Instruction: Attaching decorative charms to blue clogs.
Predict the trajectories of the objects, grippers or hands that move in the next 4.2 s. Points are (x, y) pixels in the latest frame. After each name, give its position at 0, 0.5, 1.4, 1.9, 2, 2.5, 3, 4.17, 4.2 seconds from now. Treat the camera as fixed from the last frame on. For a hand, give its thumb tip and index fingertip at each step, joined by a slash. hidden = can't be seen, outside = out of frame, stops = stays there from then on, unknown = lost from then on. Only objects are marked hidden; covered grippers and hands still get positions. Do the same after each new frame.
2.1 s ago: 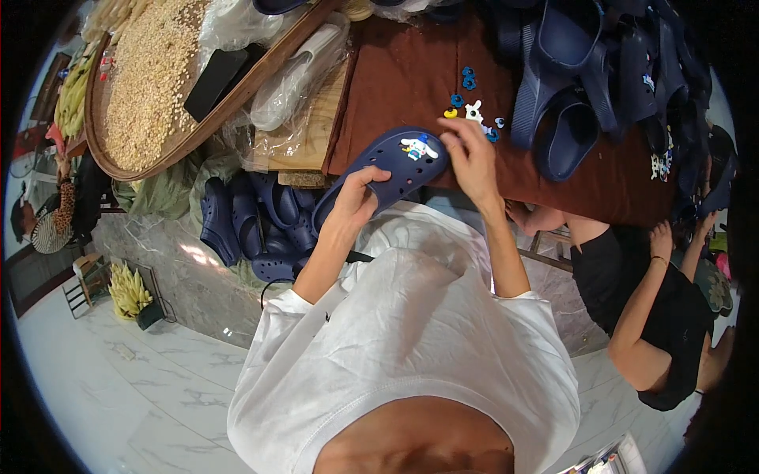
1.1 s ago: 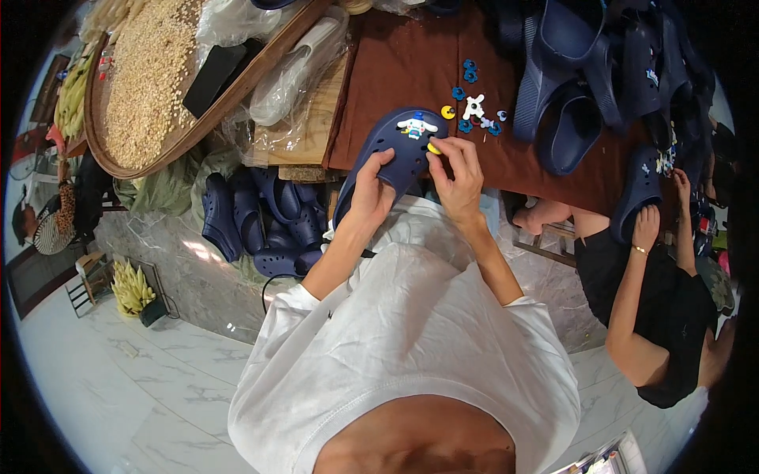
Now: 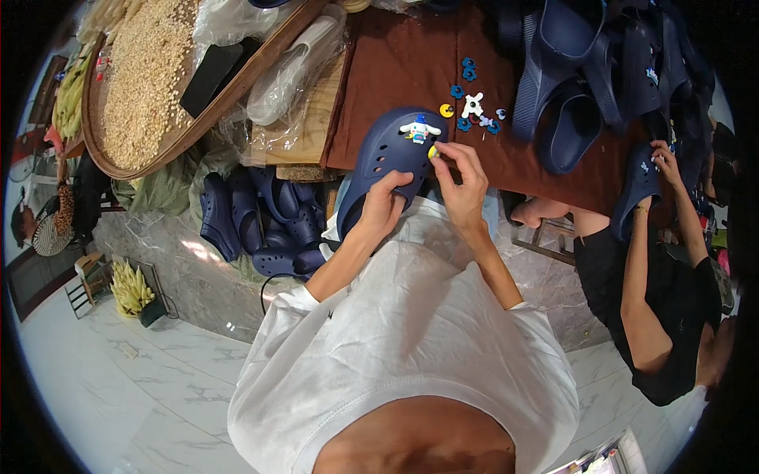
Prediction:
navy clog with charms: (387, 162) (386, 164) (381, 166) (387, 165) (388, 165) (379, 167) (376, 151) stops
yellow ring charm: (433, 153) (436, 149) (433, 161) (436, 151) (434, 148) (433, 157) (414, 136) (421, 131) (420, 131)
pale yellow round charm: hidden hidden hidden hidden hidden hidden (461, 152) (436, 150) (436, 151)
left hand: (404, 173)/(408, 162) (408, 182)/(411, 173) (400, 195)/(400, 177) (402, 186)/(401, 175) (403, 185)/(403, 173) (399, 187)/(398, 170) (375, 153)/(380, 146) (391, 161)/(392, 149) (393, 163)/(394, 149)
right hand: (436, 159)/(438, 147) (444, 152)/(443, 142) (433, 159)/(442, 126) (433, 151)/(449, 125) (430, 150)/(452, 124) (435, 146)/(440, 124) (481, 141)/(479, 135) (439, 152)/(443, 150) (439, 151)/(444, 149)

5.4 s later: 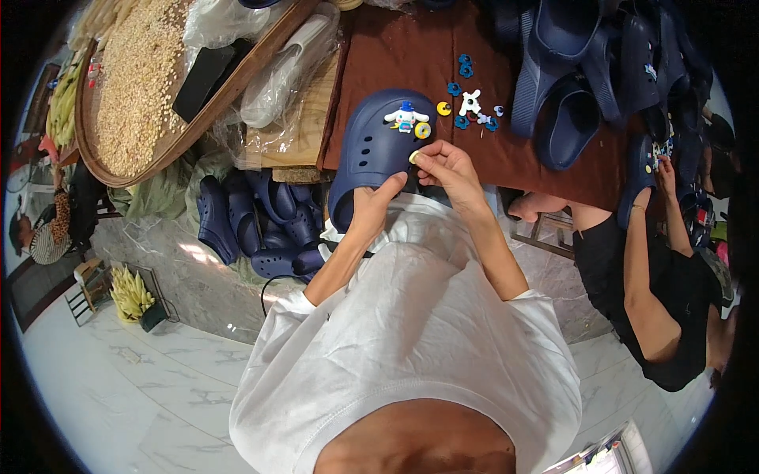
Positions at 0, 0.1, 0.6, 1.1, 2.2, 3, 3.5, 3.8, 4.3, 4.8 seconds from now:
yellow ring charm: (422, 130) (424, 131) (424, 132) (422, 118) (417, 115) (422, 120) (428, 128) (419, 122) (423, 114) (426, 121)
pale yellow round charm: (414, 156) (415, 157) (411, 157) (414, 143) (414, 140) (417, 145) (418, 153) (413, 149) (419, 137) (419, 145)
yellow crescent charm: (444, 108) (444, 108) (444, 108) (444, 108) (442, 137) (417, 159) (414, 167) (410, 165) (419, 156) (416, 161)
left hand: (402, 176)/(394, 155) (403, 176)/(395, 156) (401, 176)/(395, 161) (399, 161)/(401, 152) (403, 161)/(400, 145) (413, 168)/(411, 155) (413, 176)/(410, 163) (410, 177)/(412, 168) (386, 162)/(392, 157) (376, 156)/(381, 149)
right hand: (418, 157)/(418, 156) (419, 156)/(420, 156) (413, 156)/(415, 156) (418, 144)/(420, 144) (446, 143)/(448, 133) (424, 159)/(421, 156) (420, 169)/(417, 168) (416, 165)/(410, 169) (446, 149)/(448, 144) (460, 111)/(474, 96)

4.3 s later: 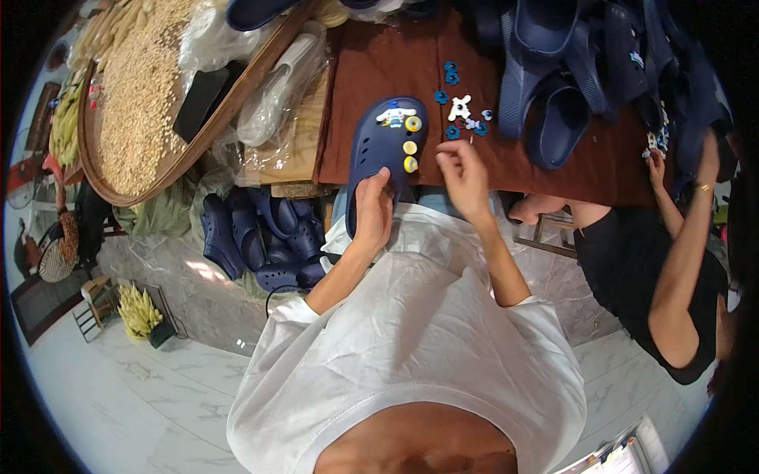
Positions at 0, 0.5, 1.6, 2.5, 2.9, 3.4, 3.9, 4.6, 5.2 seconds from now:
navy clog with charms: (383, 154) (378, 155) (351, 166) (363, 166) (363, 160) (376, 153) (382, 138) (412, 88) outside
yellow ring charm: (413, 123) (416, 130) hidden (424, 172) (424, 159) (421, 142) (413, 129) (431, 45) outside
pale yellow round charm: (410, 147) (410, 154) (407, 190) (406, 186) (406, 176) (405, 165) (403, 154) (428, 79) outside
yellow crescent charm: (410, 165) (407, 170) (393, 200) (394, 198) (395, 189) (397, 182) (398, 172) (430, 102) outside
white cartoon dog charm: (459, 108) (457, 107) (368, 166) (374, 165) (373, 155) (365, 145) (358, 139) (377, 77) outside
left hand: (379, 173)/(386, 167) (368, 167)/(374, 160) (380, 165)/(386, 159) (377, 166)/(376, 159) (370, 155)/(369, 147) (354, 143)/(367, 138) (361, 143)/(374, 134) (365, 84)/(398, 77) (403, 126)/(437, 92)
right hand: (437, 156)/(439, 152) (450, 118)/(463, 102) (390, 155)/(387, 148) (427, 159)/(424, 149) (446, 166)/(443, 157) (419, 150)/(440, 119) (415, 136)/(437, 107) (406, 172)/(430, 137) (479, 83)/(495, 53)

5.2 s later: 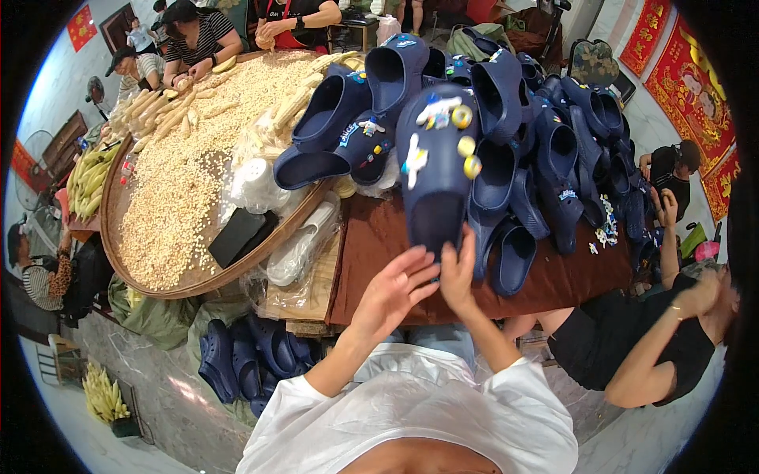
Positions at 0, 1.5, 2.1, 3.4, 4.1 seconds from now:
navy clog with charms: (436, 166) (465, 73) (455, 139) hidden hidden
left hand: (402, 275)/(420, 253) (362, 326)/(365, 319) (364, 326)/(366, 318) (316, 348)/(305, 345) (314, 344)/(298, 342)
right hand: (446, 243)/(456, 219) (468, 89)/(450, 84) (420, 271)/(433, 247) (422, 294)/(415, 286) (423, 295)/(415, 287)

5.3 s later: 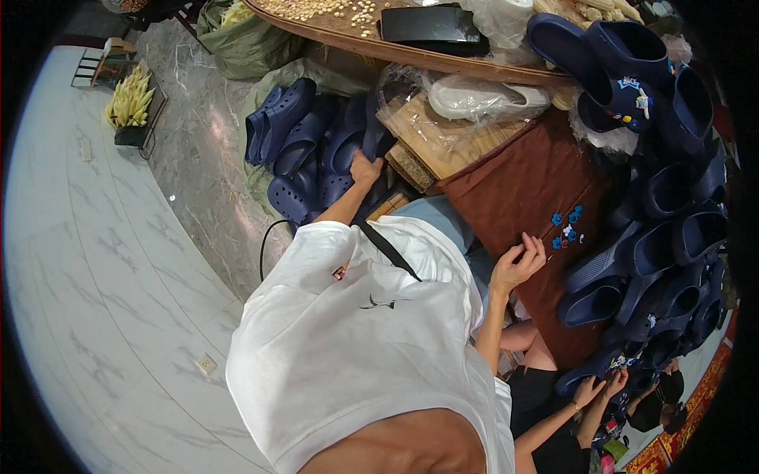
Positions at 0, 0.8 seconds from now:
plain navy clog: (378, 122) (330, 136)
left hand: (380, 160)/(359, 153) (306, 196)/(311, 187)

